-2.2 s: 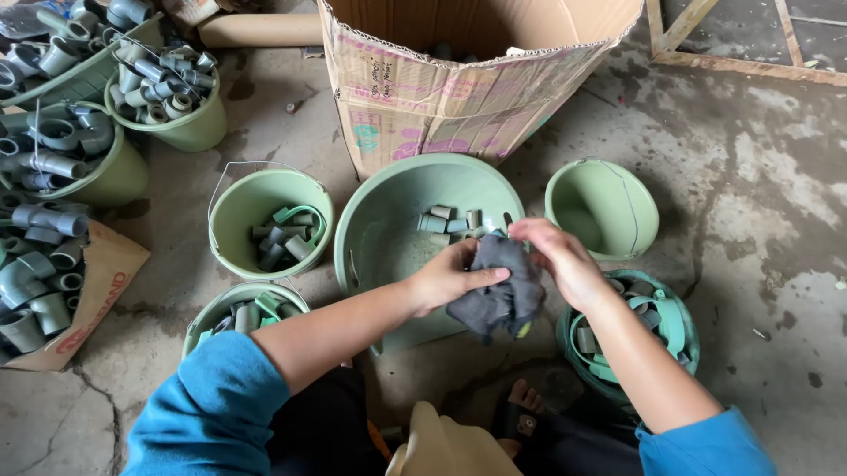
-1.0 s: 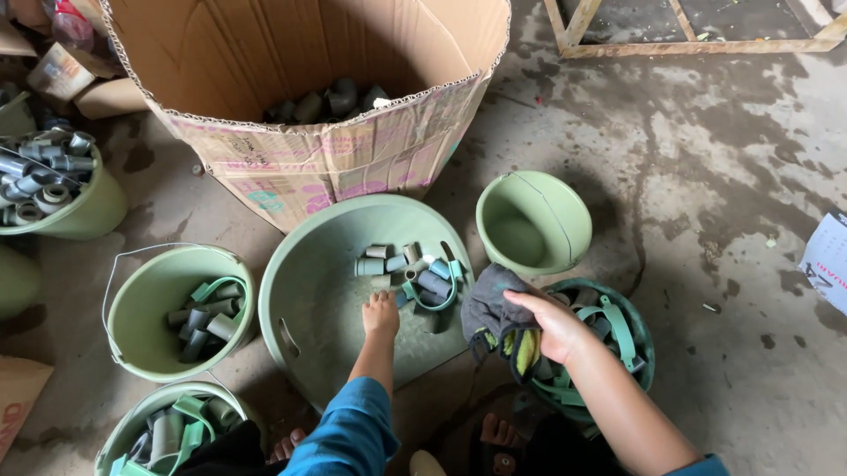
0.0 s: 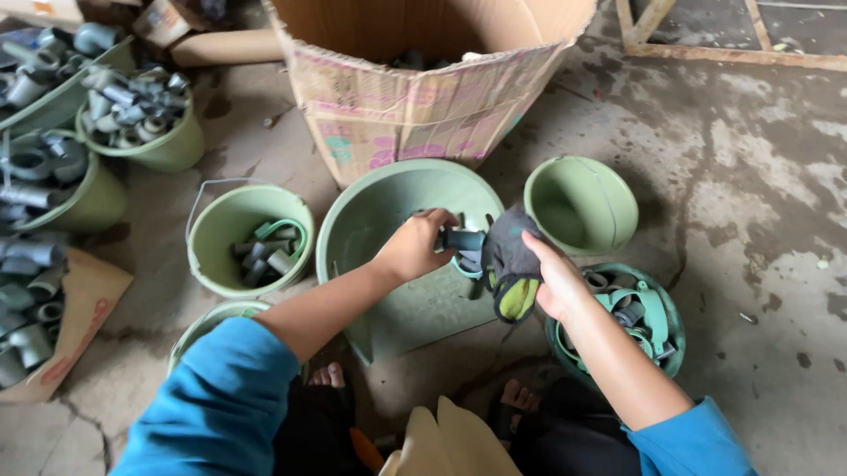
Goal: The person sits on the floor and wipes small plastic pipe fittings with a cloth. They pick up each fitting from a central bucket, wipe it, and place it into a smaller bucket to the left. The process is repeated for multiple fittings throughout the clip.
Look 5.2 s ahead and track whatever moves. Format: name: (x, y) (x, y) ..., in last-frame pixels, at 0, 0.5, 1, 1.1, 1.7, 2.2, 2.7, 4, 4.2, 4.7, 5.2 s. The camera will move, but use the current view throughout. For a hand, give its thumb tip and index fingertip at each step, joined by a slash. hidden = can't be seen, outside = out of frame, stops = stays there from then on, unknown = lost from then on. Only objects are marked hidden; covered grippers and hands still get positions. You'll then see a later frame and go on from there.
dark gray and lime glove used as a cloth: (511, 262) (463, 308) (412, 264) (409, 264) (472, 308) (438, 253) (468, 284) (466, 271) (433, 265) (446, 257) (488, 283)
blue plastic pipe fitting: (462, 241) (430, 301) (437, 285) (438, 282) (444, 267) (430, 277) (425, 267) (451, 270) (450, 269) (449, 266) (447, 263)
left hand: (448, 250)/(454, 225) (430, 330)/(427, 299) (414, 254)/(439, 271) (407, 251)/(431, 268) (444, 303)/(443, 274) (432, 260)/(431, 274) (437, 288)/(431, 252) (442, 255)/(437, 259) (423, 267)/(433, 280) (428, 251)/(429, 261) (439, 277)/(430, 261)
right hand: (521, 228)/(525, 228) (451, 256)/(445, 253) (403, 296)/(404, 268) (404, 295)/(402, 270) (450, 248)/(448, 265) (437, 282)/(442, 247) (463, 226)/(456, 242) (451, 252)/(461, 240) (425, 282)/(432, 253) (439, 261)/(453, 234) (485, 224)/(482, 242)

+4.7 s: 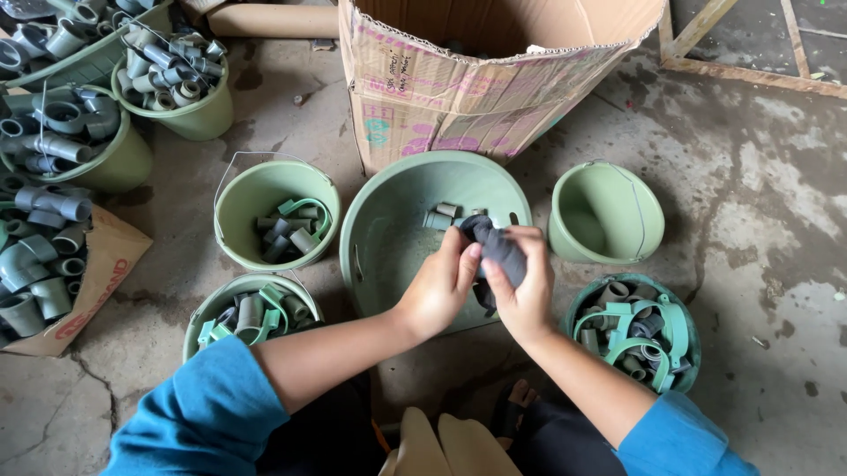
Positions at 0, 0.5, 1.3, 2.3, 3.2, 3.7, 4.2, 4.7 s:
dark gray and lime glove used as a cloth: (496, 255) (527, 286) (516, 240) (480, 273) (505, 275) (506, 308) (509, 284) (504, 260)
blue plastic pipe fitting: (497, 265) (501, 261) (477, 269) (453, 247) (474, 269) (474, 268) (465, 273) (491, 278)
left hand: (475, 248)/(471, 257) (492, 274)/(482, 257) (463, 248)/(467, 283) (459, 218)/(449, 239) (484, 281)/(473, 260) (480, 279)/(483, 256) (466, 241)/(468, 274) (504, 291)/(482, 270)
right hand: (490, 258)/(504, 232) (532, 226)/(521, 243) (509, 258)/(504, 252) (475, 286)/(476, 266) (500, 283)/(500, 260) (502, 280)/(509, 260) (497, 291)/(495, 279) (500, 256)/(502, 242)

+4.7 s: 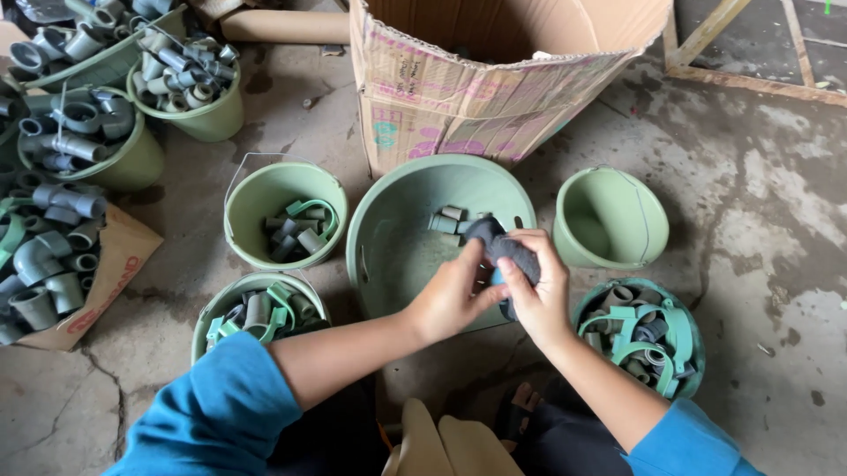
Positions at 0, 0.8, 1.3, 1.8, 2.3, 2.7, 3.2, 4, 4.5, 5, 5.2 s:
dark gray and lime glove used as a cloth: (510, 258) (477, 286) (385, 236) (337, 233) (350, 223) (445, 259) (539, 321) (555, 296) (548, 276) (480, 261) (474, 247)
blue plastic pipe fitting: (496, 276) (480, 249) (318, 230) (294, 225) (311, 214) stops
mint green curved pipe clamp: (505, 254) (505, 254) (505, 254) (505, 254) (505, 254) (505, 254) (505, 254) (505, 259) (509, 235) (483, 281) (479, 279)
left hand: (509, 289)/(488, 269) (483, 270)/(473, 238) (325, 242)/(313, 227) (302, 232)/(283, 225) (306, 220)/(289, 217) (403, 257)/(401, 247) (448, 345)/(442, 329) (489, 277)/(486, 275) (488, 263)/(481, 260) (457, 312)/(449, 309) (472, 306)/(466, 288)
right hand: (506, 254)/(508, 240) (484, 218)/(477, 230) (362, 190)/(372, 200) (304, 201)/(326, 208) (316, 216)/(336, 207) (435, 249)/(446, 228) (528, 300)/(538, 289) (542, 272)/(554, 268) (543, 244)/(553, 242) (491, 217)/(491, 218) (482, 218)/(490, 213)

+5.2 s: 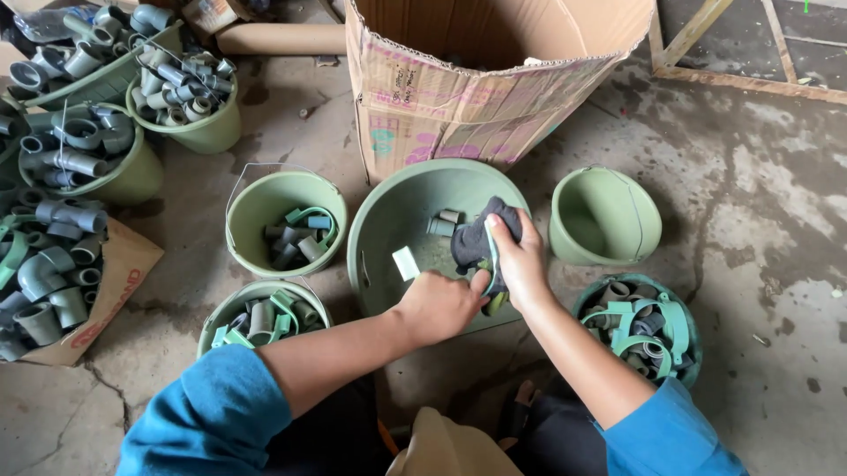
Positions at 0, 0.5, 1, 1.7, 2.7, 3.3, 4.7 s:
dark gray and lime glove used as a cloth: (480, 245) (500, 263) (496, 264) (500, 261) (505, 226) (487, 244) (496, 266)
mint green curved pipe clamp: (490, 272) (499, 268) (489, 240) (484, 243) (473, 212) (449, 227) (430, 194)
left hand: (480, 301)/(475, 284) (486, 306)/(479, 298) (483, 282)/(479, 270) (493, 272)/(485, 289) (496, 257)/(513, 248) (425, 206)/(441, 208) (484, 219)/(481, 195)
right hand: (488, 216)/(494, 211) (493, 225)/(503, 239) (496, 218)/(499, 234) (480, 225)/(486, 236) (488, 240)/(486, 204) (472, 283)/(471, 265) (476, 259)/(491, 231)

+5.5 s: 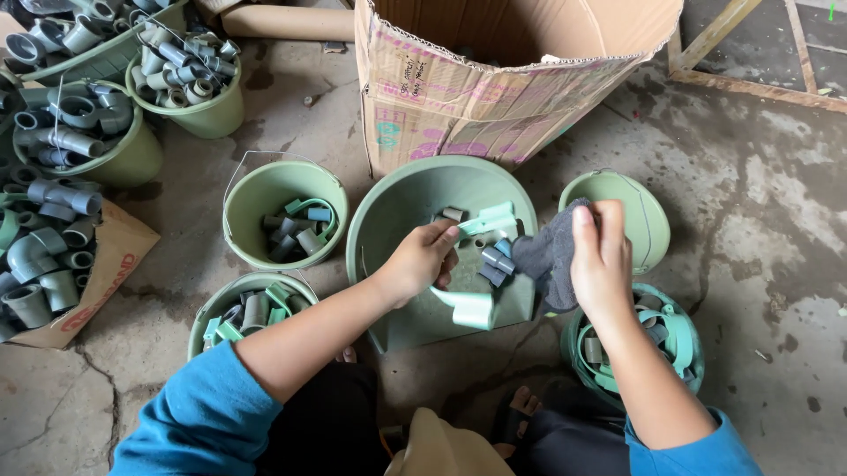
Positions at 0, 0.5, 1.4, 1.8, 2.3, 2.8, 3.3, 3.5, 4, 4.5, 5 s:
dark gray and lime glove used as a cloth: (552, 258) (490, 235) hidden hidden (484, 332) (470, 327) (524, 368) (541, 247) (550, 263) (519, 288) (363, 246)
mint green curved pipe clamp: (461, 251) (486, 268) (475, 290) (473, 287) (452, 284) (454, 277) (439, 244) (453, 250) (466, 304) (431, 306) (303, 215)
left hand: (454, 231)/(462, 228) (471, 234)/(499, 230) (487, 225)/(511, 217) (477, 217)/(503, 214) (488, 228)/(508, 225) (487, 225)/(500, 238) (449, 185)/(455, 226) (458, 210)/(472, 234) (493, 252)/(498, 261) (481, 258)/(486, 271) (313, 234)/(323, 198)
right hand: (587, 216)/(584, 217) (486, 243)/(490, 236) (473, 260)/(478, 262) (467, 264)/(466, 254) (460, 323)/(444, 314) (451, 319)/(436, 312) (505, 371)/(488, 362) (532, 252)/(542, 231) (552, 230)/(564, 218) (525, 228)/(521, 224) (342, 201)/(347, 197)

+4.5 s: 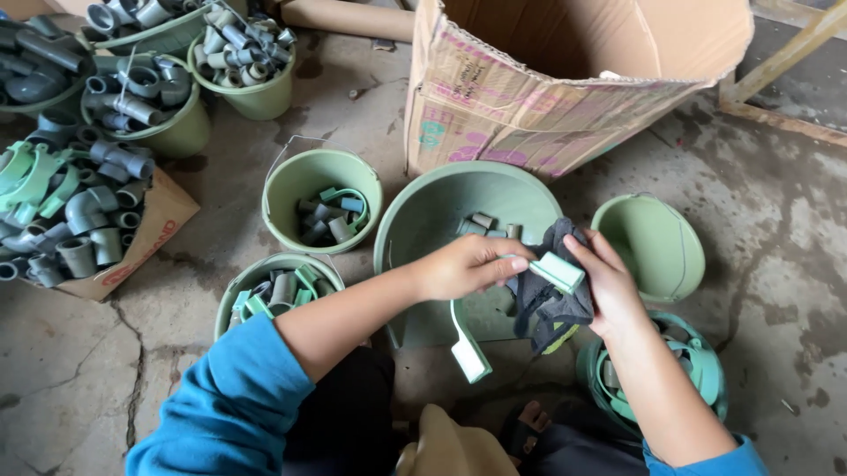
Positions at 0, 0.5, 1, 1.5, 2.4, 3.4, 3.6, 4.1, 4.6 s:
dark gray and lime glove used as a cloth: (553, 297) (399, 238) (353, 219) (388, 223) (578, 315) (546, 306) (552, 306) (585, 305) (601, 322)
mint green curved pipe clamp: (483, 297) (356, 201) (312, 194) (319, 196) (332, 213) stops
left hand: (524, 261)/(526, 275) (354, 220)/(367, 187) (322, 217)/(324, 195) (344, 223)/(344, 193) (579, 312)/(552, 284) (525, 261)/(527, 258) (552, 274)/(545, 255) (591, 273)/(584, 252) (512, 300)/(510, 279)
right hand: (567, 238)/(563, 234) (386, 192)/(389, 189) (332, 181)/(348, 183) (369, 205)/(388, 192) (598, 291)/(585, 291) (562, 311)/(565, 275) (560, 314)/(564, 276) (622, 271)/(585, 275) (603, 315)/(605, 309)

